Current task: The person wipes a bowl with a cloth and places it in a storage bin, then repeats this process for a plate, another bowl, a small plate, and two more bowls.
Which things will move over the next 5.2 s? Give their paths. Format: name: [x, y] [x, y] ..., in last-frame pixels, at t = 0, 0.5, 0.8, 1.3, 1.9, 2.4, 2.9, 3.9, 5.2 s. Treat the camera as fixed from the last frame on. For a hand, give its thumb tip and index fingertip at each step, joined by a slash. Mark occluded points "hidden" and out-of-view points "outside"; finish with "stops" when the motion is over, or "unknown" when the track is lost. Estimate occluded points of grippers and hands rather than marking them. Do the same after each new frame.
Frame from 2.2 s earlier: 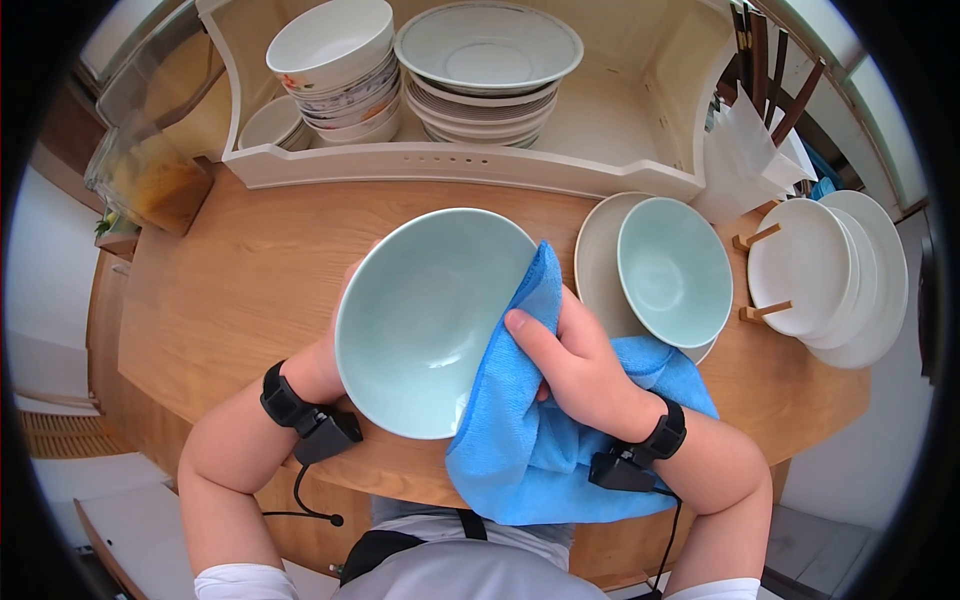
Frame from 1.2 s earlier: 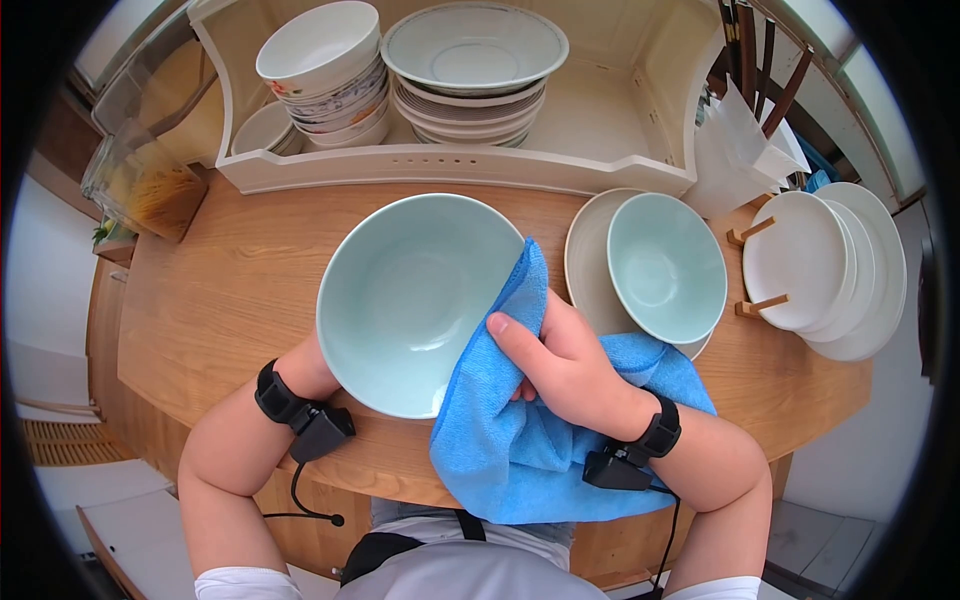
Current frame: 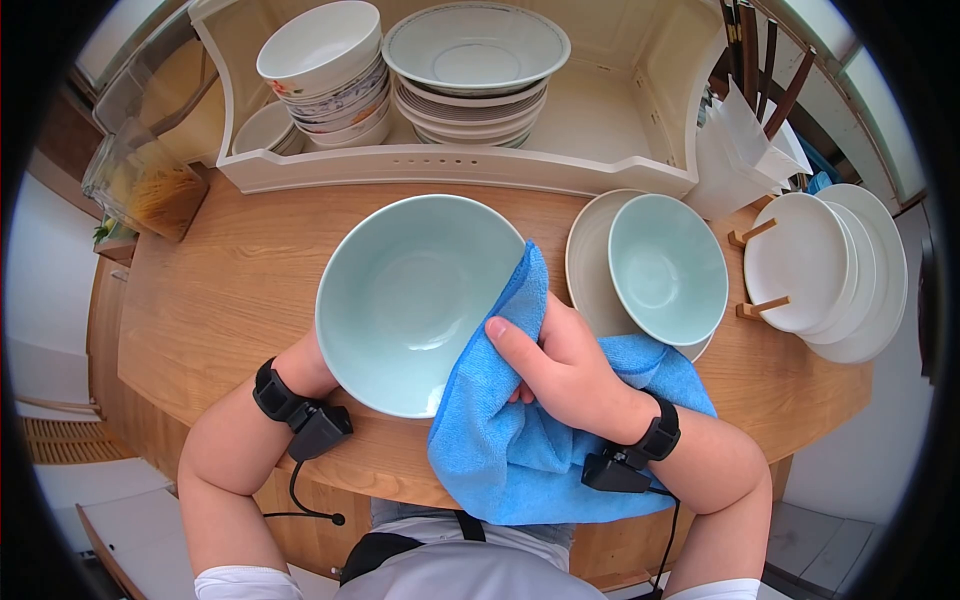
left hand: [413, 314]/[430, 271] [409, 310]/[430, 269] [404, 306]/[428, 268] [359, 230]/[444, 253] [363, 274]/[409, 271] [415, 304]/[428, 258] [406, 321]/[413, 294] [379, 272]/[406, 245] [378, 269]/[408, 243]
right hand: [491, 330]/[486, 319] [491, 330]/[486, 322] [492, 329]/[487, 318] [497, 325]/[480, 311] [504, 311]/[489, 296] [497, 321]/[485, 303] [503, 314]/[489, 290] [489, 328]/[483, 322] [487, 332]/[479, 320]

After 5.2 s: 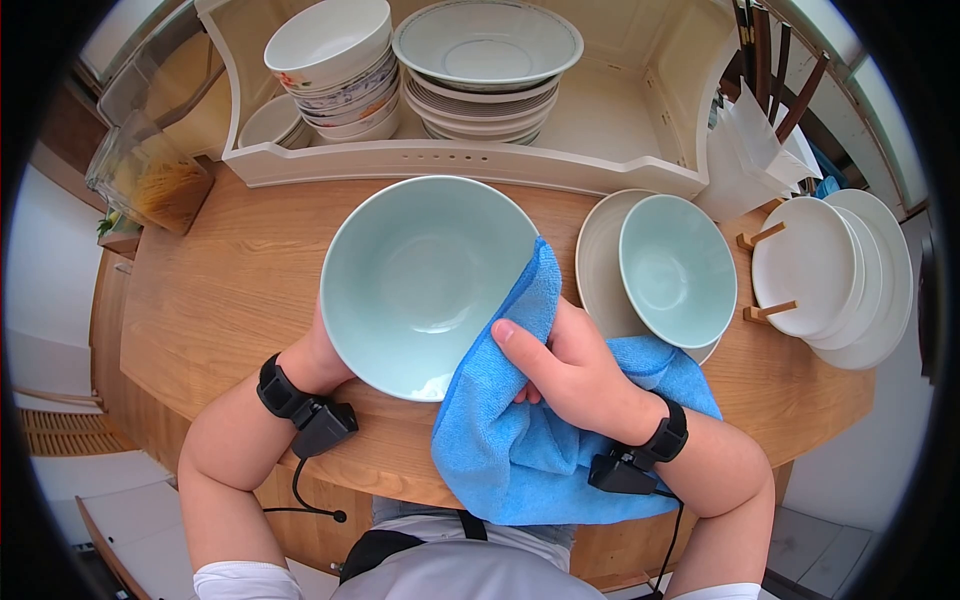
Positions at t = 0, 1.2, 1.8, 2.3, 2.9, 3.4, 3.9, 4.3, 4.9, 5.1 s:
larger pale green bowl: [432, 288] [431, 287] [432, 286] [433, 286] [347, 263] [440, 335] stops
blue cloth: [525, 427] [525, 427] [524, 428] [536, 443] [550, 460] stops
left hand: [385, 265]/[416, 239] [387, 265]/[416, 236] [381, 258]/[416, 234] [386, 259]/[418, 235] [302, 216]/[421, 209] [399, 291]/[467, 297] [398, 303]/[442, 293] [379, 334]/[421, 309] [407, 339]/[442, 300] [406, 343]/[443, 302]

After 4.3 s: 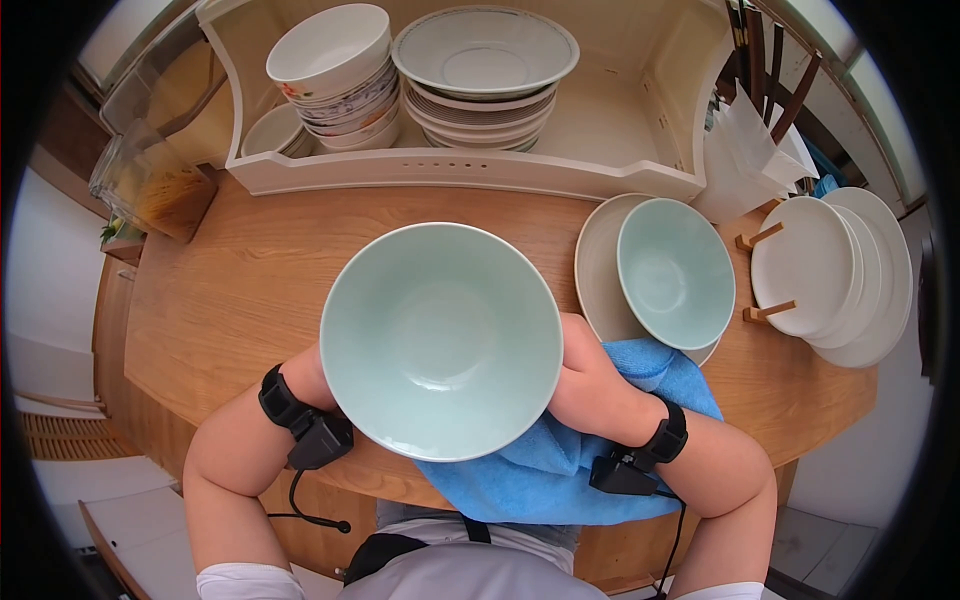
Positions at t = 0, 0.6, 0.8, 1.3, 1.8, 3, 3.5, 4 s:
left hand: [382, 339]/[423, 314] [409, 343]/[443, 305] [409, 347]/[445, 308] [400, 351]/[441, 307] stops

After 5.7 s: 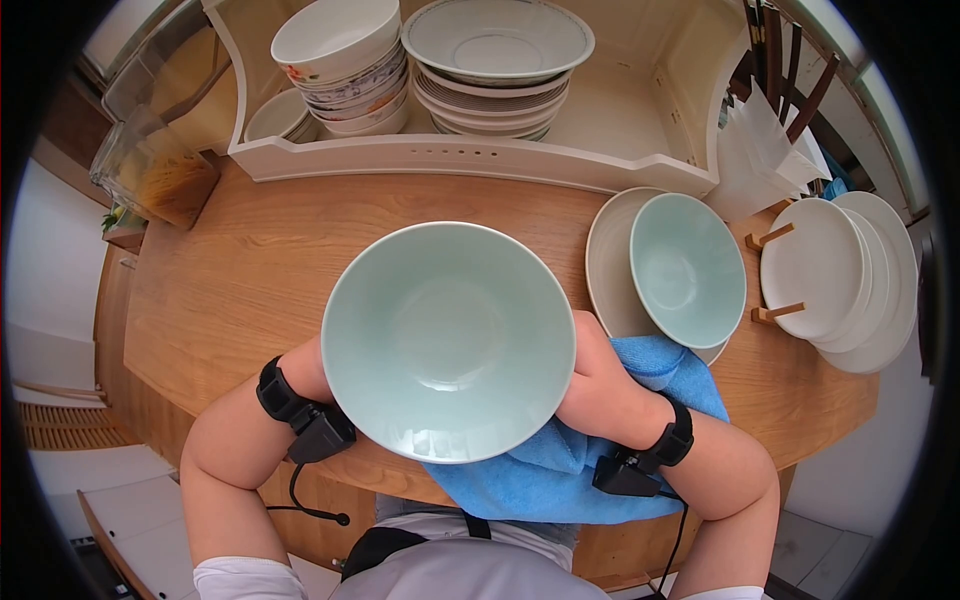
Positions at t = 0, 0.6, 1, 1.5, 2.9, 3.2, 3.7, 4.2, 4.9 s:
larger pale green bowl: [449, 342] [448, 341] [448, 342] [447, 342] [447, 342] [447, 341] [447, 341] [447, 341] [433, 325]
left hand: [412, 352]/[450, 304] [412, 351]/[451, 306] [410, 347]/[448, 307] [412, 349]/[448, 307] [399, 336]/[447, 304] [400, 333]/[448, 304] [407, 343]/[449, 304] [407, 330]/[453, 302] [414, 293]/[447, 267]

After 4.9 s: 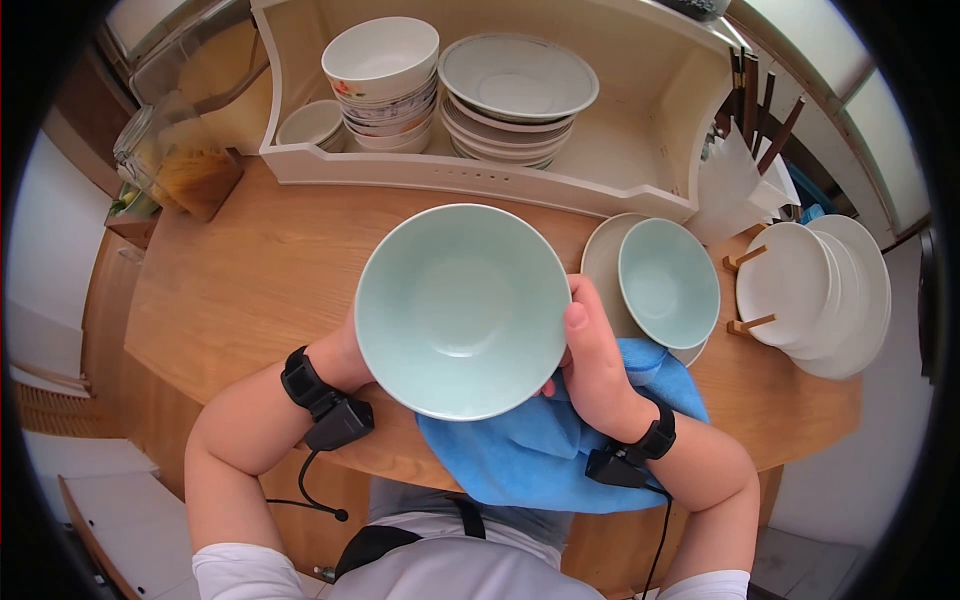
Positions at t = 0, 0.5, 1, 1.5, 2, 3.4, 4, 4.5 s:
larger pale green bowl: [462, 312] [630, 218] [655, 116] [633, 132] [628, 146] stops
smaller pale green bowl: [669, 283] [669, 283] [669, 283] [669, 283] [669, 283] [490, 290] [451, 274] [481, 328]
blue cloth: [547, 439] [547, 439] [547, 439] [547, 439] [547, 439] [547, 439] [560, 432] [580, 417]
left hand: [438, 291]/[465, 272] [464, 275]/[515, 317] [491, 348]/[509, 357] [491, 351]/[507, 359] unknown
right hand: [577, 297]/[537, 301] [687, 247]/[670, 239] [691, 163]/[679, 168] [671, 159]/[657, 163] [667, 171]/[668, 167] [539, 390]/[529, 382] [566, 300]/[562, 284] [576, 297]/[582, 278]

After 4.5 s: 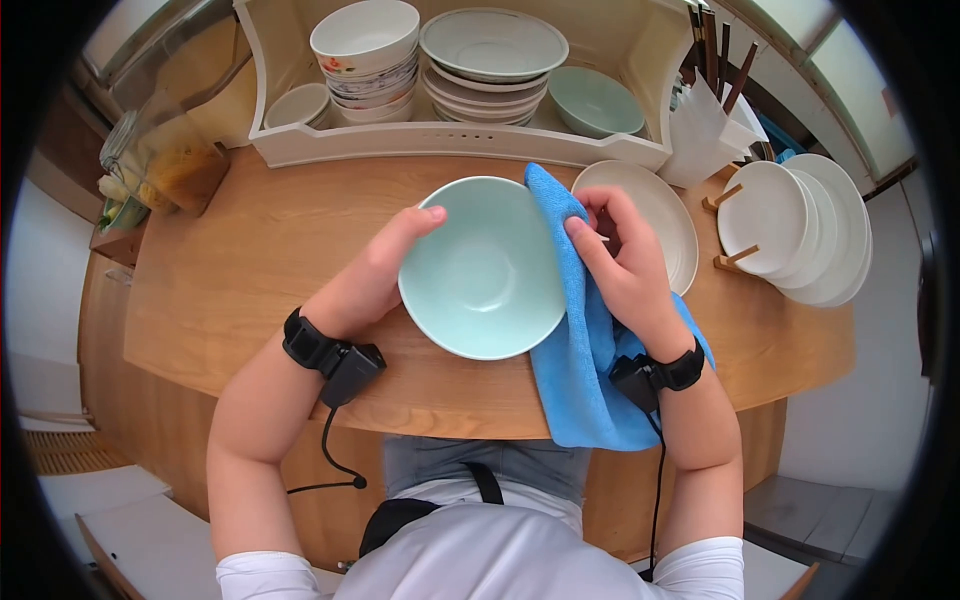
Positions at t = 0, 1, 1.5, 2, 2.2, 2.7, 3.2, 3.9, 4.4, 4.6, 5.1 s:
smaller pale green bowl: [485, 267] [482, 320] [479, 245] [493, 292] [493, 260] [483, 276] [510, 247] [501, 279] [487, 245] [502, 277] [505, 306]
blue cloth: [588, 342] [584, 375] [575, 363] [590, 358] [585, 355] [585, 355] [583, 360] [593, 349] [579, 348] [579, 347] [585, 358]
left hand: [444, 206]/[487, 224] [456, 269]/[500, 243] [432, 230]/[467, 185] [425, 211]/[515, 242] [390, 235]/[495, 210] [434, 194]/[497, 218] [453, 250]/[484, 176] [449, 229]/[506, 226] [422, 192]/[488, 198] [464, 225]/[508, 225] [494, 246]/[527, 260]
right hand: [570, 225]/[572, 210] [544, 285]/[567, 269] [547, 257]/[555, 241] [569, 256]/[575, 231] [557, 245]/[557, 223] [565, 258]/[580, 245] [552, 253]/[539, 228] [577, 240]/[600, 205] [568, 241]/[586, 212] [572, 245]/[589, 222] [565, 253]/[581, 228]

